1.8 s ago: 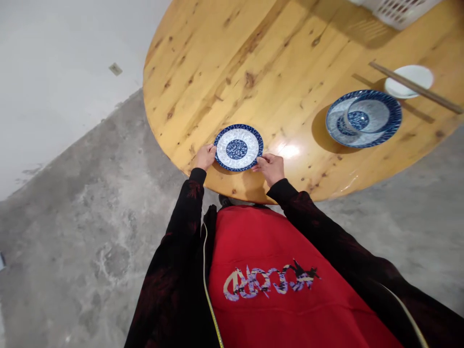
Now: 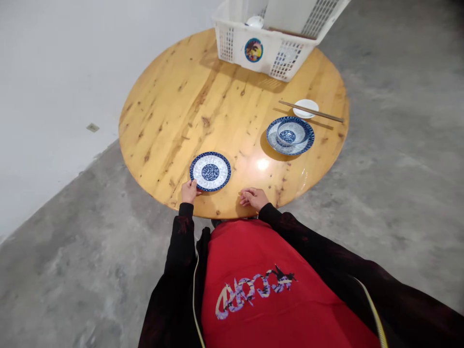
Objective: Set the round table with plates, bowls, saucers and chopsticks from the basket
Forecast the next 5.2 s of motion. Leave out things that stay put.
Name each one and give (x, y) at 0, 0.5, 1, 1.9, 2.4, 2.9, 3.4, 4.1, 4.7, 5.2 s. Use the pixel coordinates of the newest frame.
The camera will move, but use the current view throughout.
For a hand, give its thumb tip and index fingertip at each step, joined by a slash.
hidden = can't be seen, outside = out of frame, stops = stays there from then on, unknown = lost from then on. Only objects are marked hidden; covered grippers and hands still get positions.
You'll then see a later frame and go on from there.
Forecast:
right hand: (239, 192)/(242, 193) (239, 194)/(241, 194) (239, 194)/(241, 195) (224, 177)/(227, 178) (225, 178)/(226, 178) (234, 173)/(240, 176) (293, 182)/(298, 185) (460, 164)/(434, 175) (428, 96)/(407, 113) (437, 34)/(412, 57)

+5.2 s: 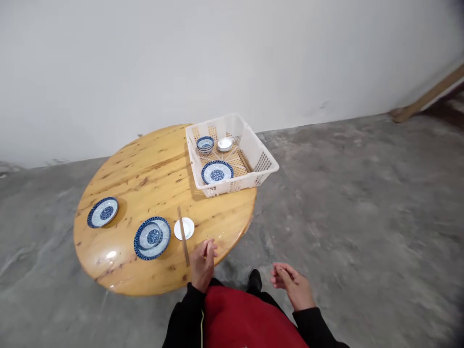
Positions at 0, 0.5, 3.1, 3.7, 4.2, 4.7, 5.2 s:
blue and white patterned bowl: (205, 143) (205, 143) (215, 253) outside (111, 298) (87, 255) (96, 212)
left hand: (210, 243)/(215, 242) (228, 202)/(230, 201) (211, 269)/(210, 264) outside (98, 309)/(110, 301) (79, 258)/(85, 260) (89, 213)/(96, 214)
right hand: (273, 265)/(272, 267) (306, 203)/(300, 210) (219, 254)/(222, 248) (157, 334)/(160, 327) (126, 292)/(133, 286) (97, 255)/(107, 252) (106, 216)/(106, 214)

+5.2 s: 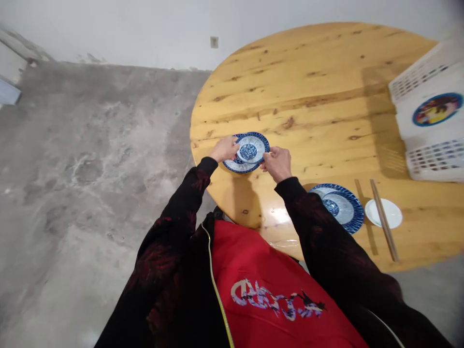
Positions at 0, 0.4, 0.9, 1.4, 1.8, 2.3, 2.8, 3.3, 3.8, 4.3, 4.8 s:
left hand: (236, 147)/(238, 150) (229, 148)/(232, 151) (231, 148)/(233, 152) (232, 149)/(234, 152) (231, 149)/(234, 151) (233, 144)/(233, 150) (211, 178)/(214, 186) (231, 190)/(231, 194) (345, 284)/(330, 279) (432, 325)/(416, 320) outside
right hand: (263, 157)/(261, 155) (255, 156)/(254, 155) (255, 160)/(255, 158) (255, 161)/(254, 159) (254, 161)/(254, 159) (253, 156)/(252, 159) (272, 217)/(266, 219) (293, 240)/(281, 239) (398, 336)/(364, 313) outside/(451, 345) outside

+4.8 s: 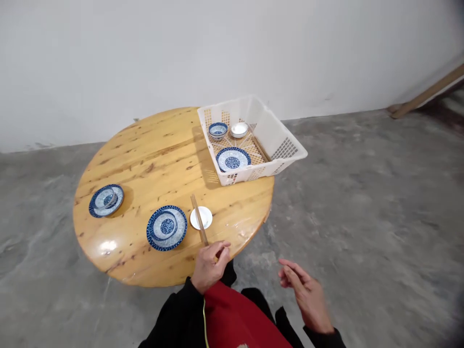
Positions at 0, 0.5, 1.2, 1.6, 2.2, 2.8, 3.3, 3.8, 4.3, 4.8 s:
small white saucer: (239, 129) (239, 129) (239, 129) (241, 130) (242, 128) (222, 122) (222, 163) (226, 170) (225, 178) (219, 190)
left hand: (227, 250)/(232, 249) (215, 192)/(218, 189) (237, 132)/(236, 138) (237, 135)/(237, 141) (235, 131)/(234, 134) (216, 131)/(220, 138) (215, 171)/(222, 182) (220, 180)/(227, 190) (219, 188)/(226, 198) (212, 200)/(220, 210)
right hand: (283, 267)/(278, 264) (297, 154)/(292, 157) (270, 122)/(269, 126) (272, 119)/(272, 124) (265, 140)/(268, 143) (263, 161)/(264, 160) (260, 159)/(262, 157) stops

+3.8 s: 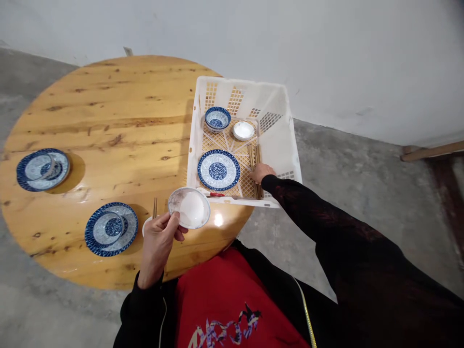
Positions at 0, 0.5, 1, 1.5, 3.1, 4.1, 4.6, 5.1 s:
small white saucer: (189, 208) (182, 219) (170, 232) (158, 289) hidden (13, 236) (70, 201) (74, 196)
pair of wooden chopsticks: hidden hidden hidden hidden outside (24, 253) (41, 239) (52, 222)
left hand: (179, 214)/(182, 230) (172, 225)/(177, 242) (158, 239)/(163, 255) (146, 298)/(147, 309) unknown

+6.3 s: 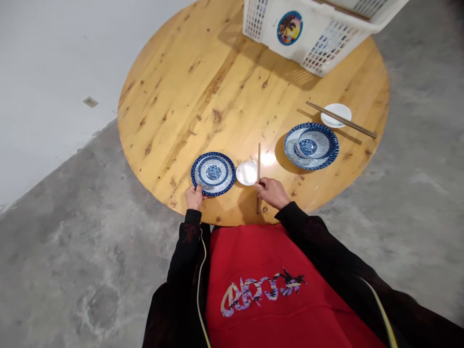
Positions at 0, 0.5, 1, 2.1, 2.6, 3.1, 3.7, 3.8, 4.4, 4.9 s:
pair of wooden chopsticks: (259, 179) (255, 178) (253, 177) (253, 176) (249, 177) (249, 178) (246, 177) (246, 177) (246, 177) (242, 174)
left hand: (200, 184)/(201, 190) (198, 184)/(199, 189) (197, 182)/(198, 188) (197, 181)/(197, 187) (181, 193)/(186, 195) (186, 199)/(191, 197) (215, 202)/(220, 203) (211, 201)/(216, 203) (220, 202)/(224, 205) (240, 187)/(237, 187)
right hand: (256, 185)/(256, 190) (254, 184)/(253, 188) (253, 183)/(252, 187) (251, 181)/(253, 183) (249, 180)/(251, 182) (248, 179)/(253, 179) (258, 177)/(255, 180) (256, 178)/(253, 180) (252, 179)/(252, 186) (245, 193)/(246, 199)

